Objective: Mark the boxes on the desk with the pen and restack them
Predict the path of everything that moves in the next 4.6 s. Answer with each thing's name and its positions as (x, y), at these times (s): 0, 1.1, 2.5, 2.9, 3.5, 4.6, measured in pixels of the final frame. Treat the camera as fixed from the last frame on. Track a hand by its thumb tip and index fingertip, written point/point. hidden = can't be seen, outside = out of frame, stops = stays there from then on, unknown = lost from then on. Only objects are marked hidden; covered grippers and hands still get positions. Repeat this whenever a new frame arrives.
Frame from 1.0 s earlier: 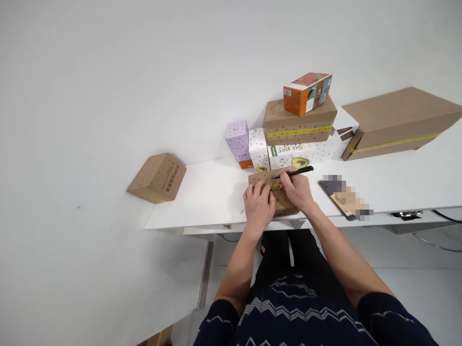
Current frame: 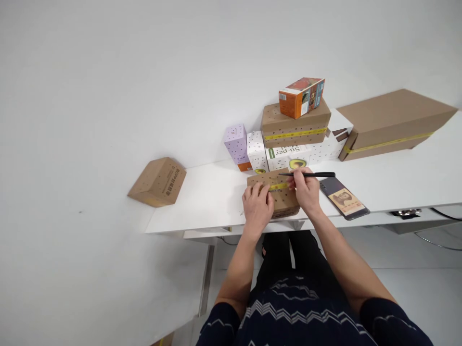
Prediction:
small cardboard box with narrow yellow tape: (275, 193) (275, 192) hidden (285, 183) (257, 182) (276, 194)
black pen: (309, 174) (298, 192) stops
smartphone: (344, 198) (336, 192) (275, 207) (276, 207) (286, 204) (346, 196)
right hand: (296, 169)/(292, 173) (329, 197)/(340, 186) (284, 196)/(261, 200) (284, 195)/(262, 197) (297, 191)/(271, 193) (317, 197)/(321, 187)

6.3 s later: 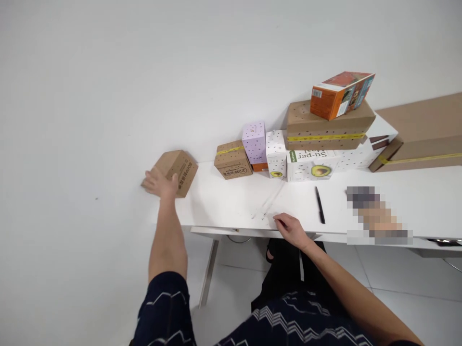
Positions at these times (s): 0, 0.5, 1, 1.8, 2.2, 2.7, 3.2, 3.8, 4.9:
BOPP-printed cardboard box with wide yellow tape: (173, 172) (179, 188) (206, 194) (280, 209) (286, 202) (286, 203) (288, 213) (286, 210) (305, 212)
black pen: (320, 205) (320, 205) (320, 205) (320, 205) (320, 205) (320, 205) (320, 205) (320, 205) (354, 199)
left hand: (177, 176)/(157, 169) (183, 220)/(181, 218) unknown
right hand: (277, 221)/(271, 221) (277, 221)/(272, 221) (277, 221)/(273, 221) (322, 220)/(312, 209) (317, 224)/(315, 209) (324, 223)/(315, 215) (328, 223)/(316, 213) (325, 222)/(316, 217) (352, 203)/(345, 194)

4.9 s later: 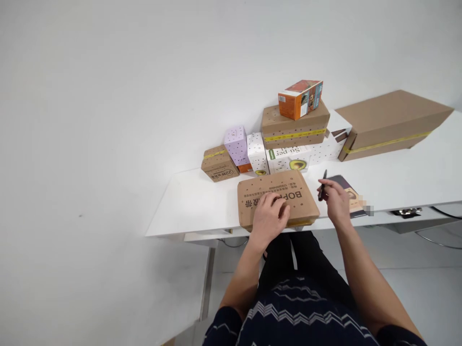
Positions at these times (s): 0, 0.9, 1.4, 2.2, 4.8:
BOPP-printed cardboard box with wide yellow tape: (278, 198) (279, 196) (277, 197) (282, 198) (266, 200)
black pen: (323, 185) (305, 187) (302, 187) (327, 189) hidden
smartphone: (350, 196) (350, 196) (350, 196) (350, 196) (296, 203)
right hand: (321, 188)/(316, 182) (291, 186)/(289, 187) (289, 186)/(286, 185) (322, 185)/(318, 177) (301, 190)/(279, 192)

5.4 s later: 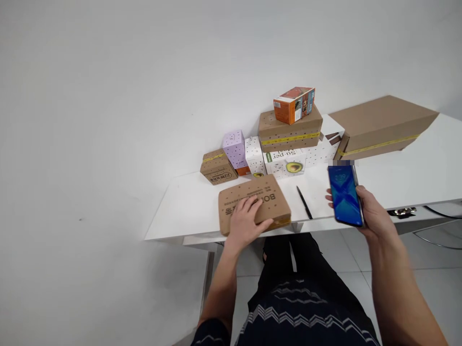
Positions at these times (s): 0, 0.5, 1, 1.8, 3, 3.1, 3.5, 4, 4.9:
small cardboard box with narrow yellow tape: (218, 166) (218, 166) (218, 166) hidden (273, 199) (274, 199) (272, 191) (275, 198) (275, 198)
BOPP-printed cardboard box with wide yellow tape: (254, 204) (168, 212) (153, 200) (159, 201) stops
smartphone: (345, 195) (357, 191) (360, 194) stops
left hand: (270, 220)/(263, 201) (184, 208)/(169, 200) (187, 177)/(181, 174) unknown
right hand: (352, 186)/(337, 184) (346, 194)/(356, 189) (332, 190)/(337, 184) (319, 198)/(316, 197) (298, 193)/(296, 195) (298, 192)/(296, 194) (295, 195)/(295, 196) (300, 194)/(299, 197) (308, 195)/(307, 184)

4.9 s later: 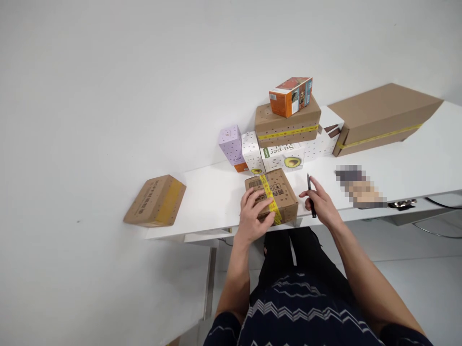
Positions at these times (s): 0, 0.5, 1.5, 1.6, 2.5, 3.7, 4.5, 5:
black pen: (311, 196) (334, 170) (297, 176) (296, 176) (309, 190) (299, 193) stops
smartphone: (359, 186) (359, 186) (359, 186) (359, 186) (359, 186) hidden (319, 208) (321, 214)
left hand: (273, 213)/(275, 200) (292, 213)/(294, 199) (290, 208)/(289, 199) stops
right hand: (307, 191)/(306, 180) (311, 177)/(302, 173) (281, 176)/(282, 181) (280, 177)/(281, 181) (311, 188)/(306, 180) unknown

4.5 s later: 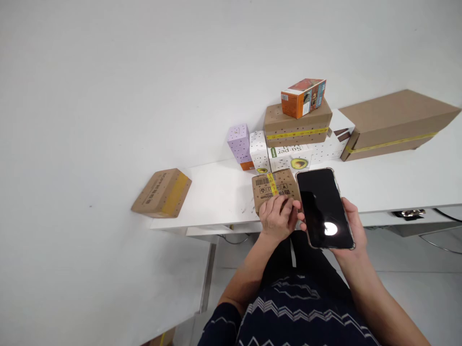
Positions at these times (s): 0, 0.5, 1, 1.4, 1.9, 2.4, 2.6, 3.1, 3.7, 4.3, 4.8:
small cardboard box with narrow yellow tape: (275, 192) (276, 192) (268, 192) (267, 192) (248, 191) (188, 188) (188, 186) (191, 183) stops
smartphone: (325, 209) (327, 214) (307, 216) (308, 214) (354, 199) (362, 186) (361, 183) (370, 189) stops
purple dotted box: (239, 143) (239, 143) (239, 143) (239, 143) (239, 143) (239, 143) (239, 143) (239, 143) (223, 161) (270, 195) (269, 199)
left hand: (296, 210)/(293, 200) (295, 210)/(293, 200) (288, 212)/(291, 203) (289, 213)/(291, 201) (269, 202)/(269, 189) (196, 189)/(193, 181) (194, 186)/(191, 179) (237, 152)/(224, 141) (208, 163)/(203, 160) (253, 199)/(251, 197) (244, 191)/(243, 188)
right hand: (340, 197)/(305, 198) (339, 199)/(302, 202) (320, 201)/(287, 201) (319, 199)/(288, 198) (355, 192)/(353, 186) (354, 192)/(363, 182) (354, 191)/(359, 181) (315, 190)/(313, 191) (317, 192)/(315, 194) (317, 193)/(315, 195) (311, 203)/(306, 204)

